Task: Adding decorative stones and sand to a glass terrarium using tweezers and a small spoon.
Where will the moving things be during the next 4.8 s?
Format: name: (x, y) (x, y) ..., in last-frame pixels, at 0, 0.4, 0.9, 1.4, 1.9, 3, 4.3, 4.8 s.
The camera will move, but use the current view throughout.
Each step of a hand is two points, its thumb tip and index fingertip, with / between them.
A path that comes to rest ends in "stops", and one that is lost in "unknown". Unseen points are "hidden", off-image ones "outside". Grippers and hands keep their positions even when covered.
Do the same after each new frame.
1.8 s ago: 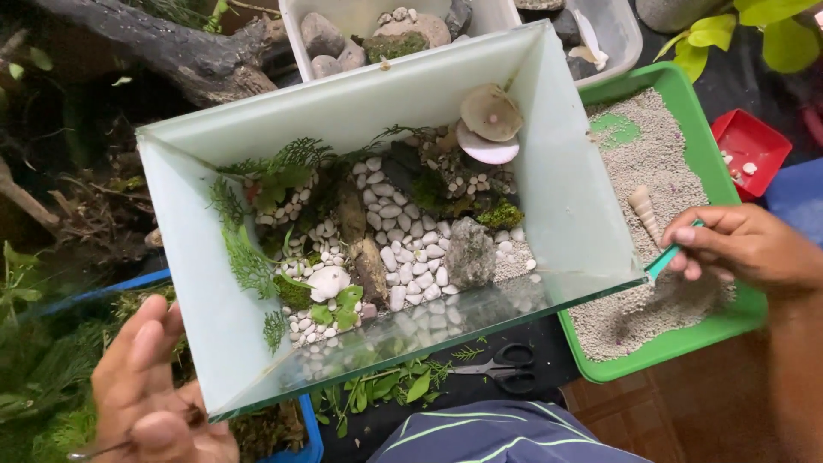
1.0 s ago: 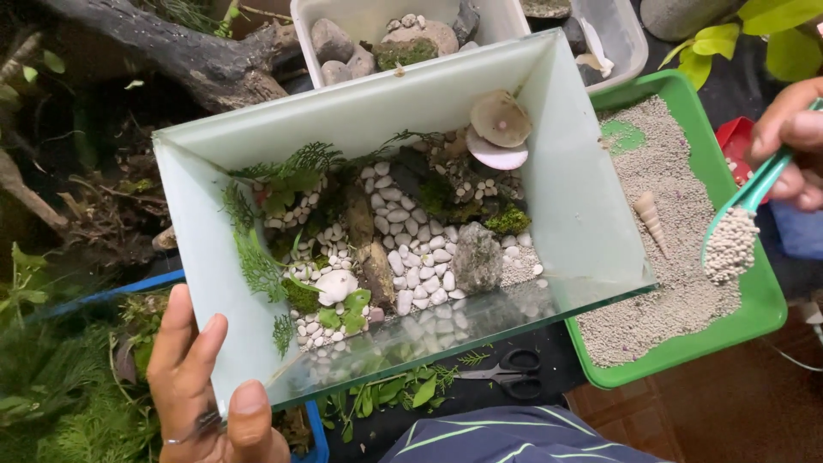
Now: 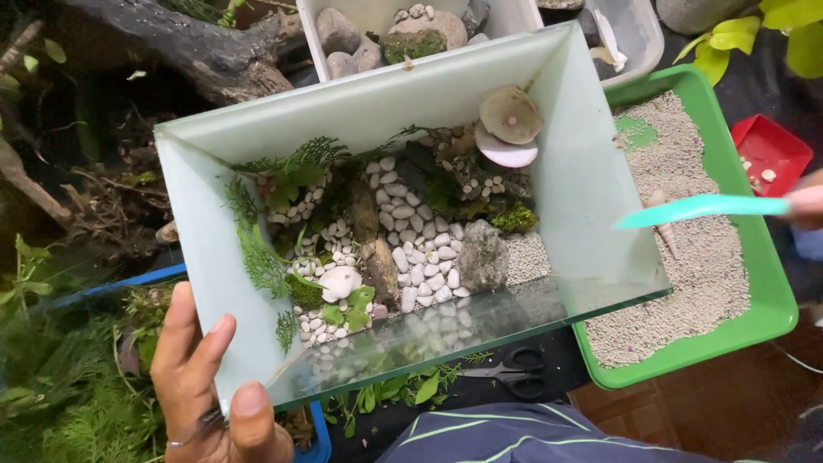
teal plastic spoon: (705, 207) (710, 240) (658, 306) (667, 281) (713, 245) (669, 197) hidden (509, 246)
right hand: (755, 251)/(717, 200) (719, 220)/(715, 220) (657, 279)/(634, 283) (676, 259)/(665, 274) (731, 201)/(717, 217) (676, 121)/(666, 157) (545, 224)/(558, 235) (567, 222)/(572, 244)

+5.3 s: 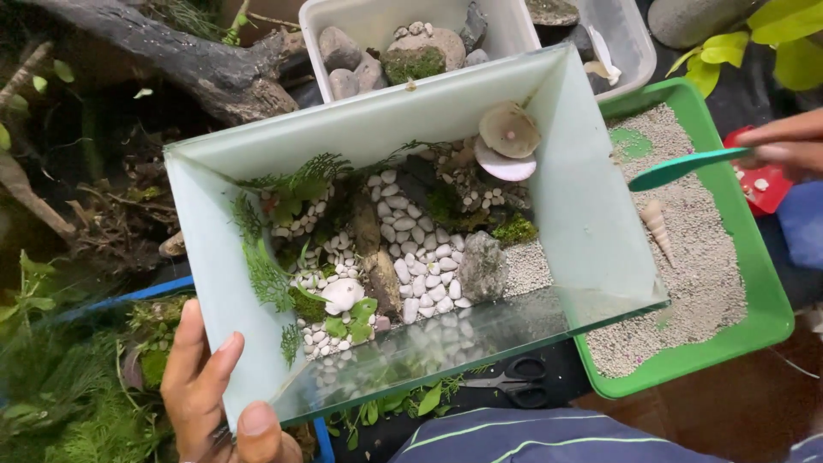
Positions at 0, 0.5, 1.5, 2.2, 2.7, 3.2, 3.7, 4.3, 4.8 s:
teal plastic spoon: (691, 162) hidden hidden (642, 254) (676, 260) (647, 308) (686, 285) (760, 204) (717, 184)
right hand: (762, 148)/(736, 137) (635, 203)/(615, 185) (677, 275)/(641, 262) (640, 270)/(625, 254) (683, 250)/(702, 255) (645, 302)/(655, 318) (697, 257)/(691, 276) (774, 165)/(755, 177) (724, 125)/(707, 154)

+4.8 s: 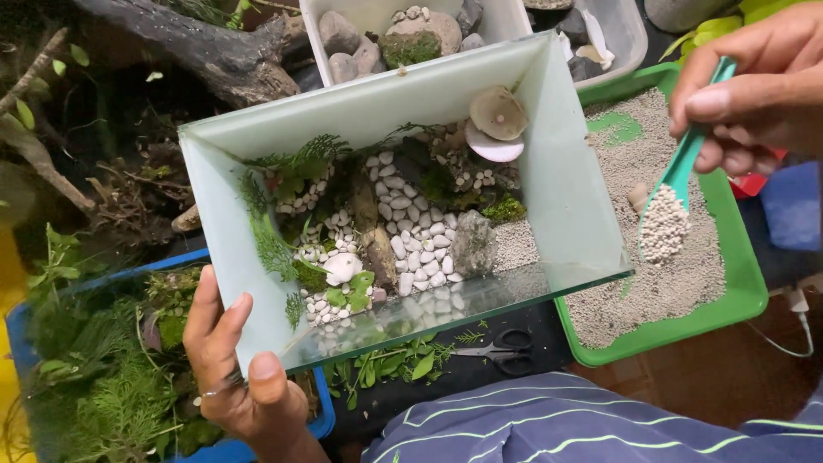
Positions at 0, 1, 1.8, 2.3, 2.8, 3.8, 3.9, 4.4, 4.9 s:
teal plastic spoon: (683, 161) (518, 245) hidden hidden (706, 182) (703, 280) (676, 287) (636, 292) (688, 251)
metal tweezers: (230, 382) (229, 380) (227, 381) (226, 382) (231, 380) (232, 382) (230, 383) (228, 382) (187, 385)
left hand: (263, 355)/(244, 304) (261, 353)/(242, 302) (261, 354)/(242, 304) (262, 358)/(240, 305) (262, 358)/(243, 305) (261, 360)/(242, 307) (259, 360)/(244, 308) (259, 360)/(241, 307) (216, 362)/(216, 299)
right hand: (690, 105)/(676, 132) (577, 232)/(578, 244) (521, 208)/(534, 219) (531, 213)/(535, 224) (759, 174)/(737, 157) (718, 264)/(707, 271) (697, 275)/(687, 283) (653, 281)/(640, 287) (714, 237)/(699, 239)

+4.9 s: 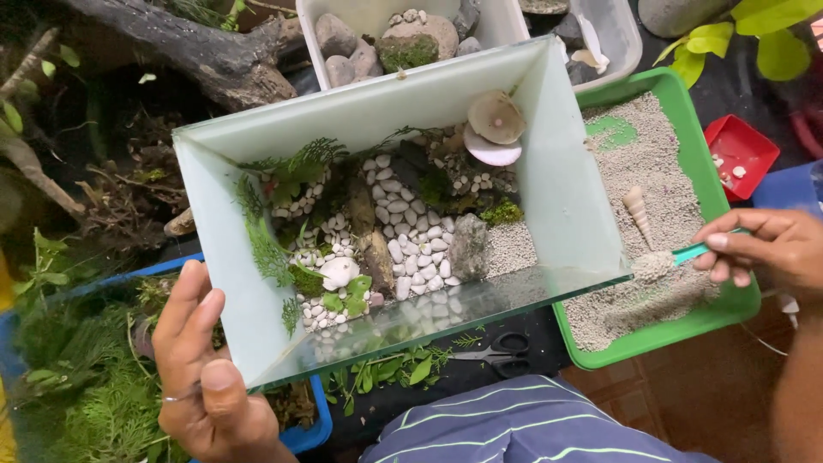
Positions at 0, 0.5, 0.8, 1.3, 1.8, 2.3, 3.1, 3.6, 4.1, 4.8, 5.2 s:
teal plastic spoon: (685, 253) (743, 186) (721, 167) (626, 173) (559, 211) (525, 249) hidden hidden hidden hidden hidden
metal tweezers: (190, 392) (166, 381) (176, 372) (286, 361) (366, 353) (426, 346) stops
left hand: (218, 369)/(217, 303) (195, 350)/(191, 297) (212, 336)/(198, 282) (414, 425)/(405, 441) (403, 377)/(427, 346) (382, 458)/(361, 415) (300, 368)/(294, 319) stops
right hand: (710, 239)/(696, 241) (784, 156)/(760, 159) (757, 137)/(730, 143) (644, 138)/(631, 153) (619, 203)/(590, 188) (578, 217)/(573, 239) (514, 214)/(523, 225) (517, 206)/(532, 217) (527, 203)/(539, 226) (537, 212)/(549, 221) (537, 219)/(550, 231)

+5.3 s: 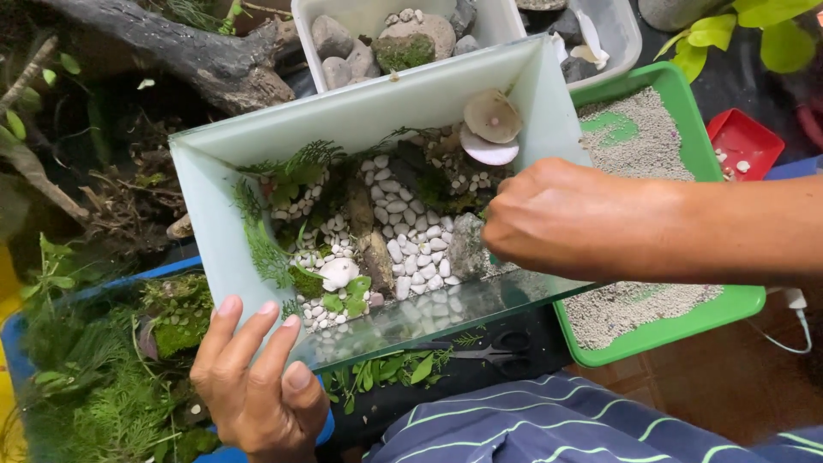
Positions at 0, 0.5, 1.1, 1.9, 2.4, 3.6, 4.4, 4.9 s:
teal plastic spoon: hidden (723, 150) (631, 255) (639, 284) (673, 237) (554, 208) hidden hidden
left hand: (291, 368)/(294, 322) (282, 367)/(257, 329) (270, 361)/(241, 312) (266, 357)/(251, 309) stops
right hand: (533, 222)/(546, 229) (812, 142)/(774, 119) (680, 267)/(654, 246) (663, 272)/(641, 277) (705, 219)/(681, 221) (615, 184)/(576, 180) (533, 217)/(542, 224) (524, 203)/(528, 216)

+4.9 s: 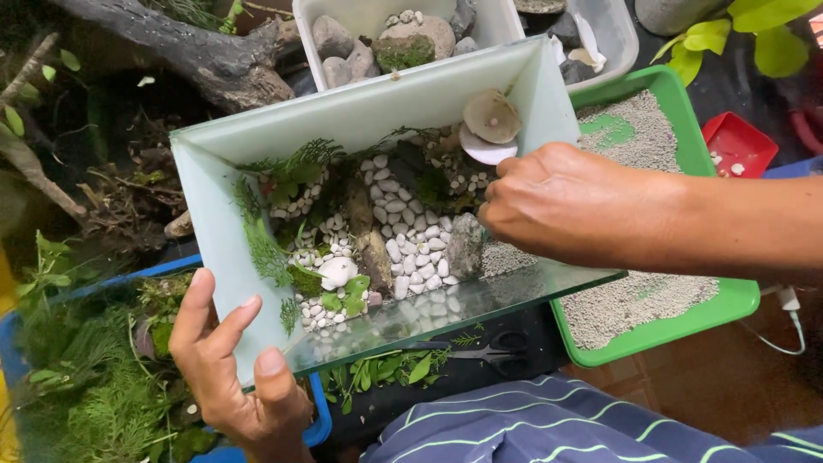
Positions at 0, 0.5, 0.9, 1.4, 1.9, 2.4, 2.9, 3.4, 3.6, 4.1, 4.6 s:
teal plastic spoon: hidden hidden (489, 240) (602, 184) (698, 136) (589, 142) (612, 194) (632, 239) (615, 279) (637, 266) (673, 223)
left hand: (266, 353)/(254, 303) (262, 354)/(252, 303) (263, 353)/(252, 304) (261, 353)/(252, 304) (262, 352)/(250, 303) (263, 353)/(252, 303) (261, 353)/(250, 304) (260, 355)/(248, 307) (259, 356)/(249, 307) (262, 363)/(193, 304) (250, 374)/(168, 296)
right hand: (524, 201)/(528, 214) (549, 208)/(560, 225) (534, 212)/(539, 221) (542, 204)/(551, 216) (762, 133)/(730, 112) (613, 151)/(597, 139) (647, 252)/(614, 239) (683, 251)/(650, 235) (658, 277)/(629, 269) (648, 254)/(639, 267) (690, 200)/(678, 209)

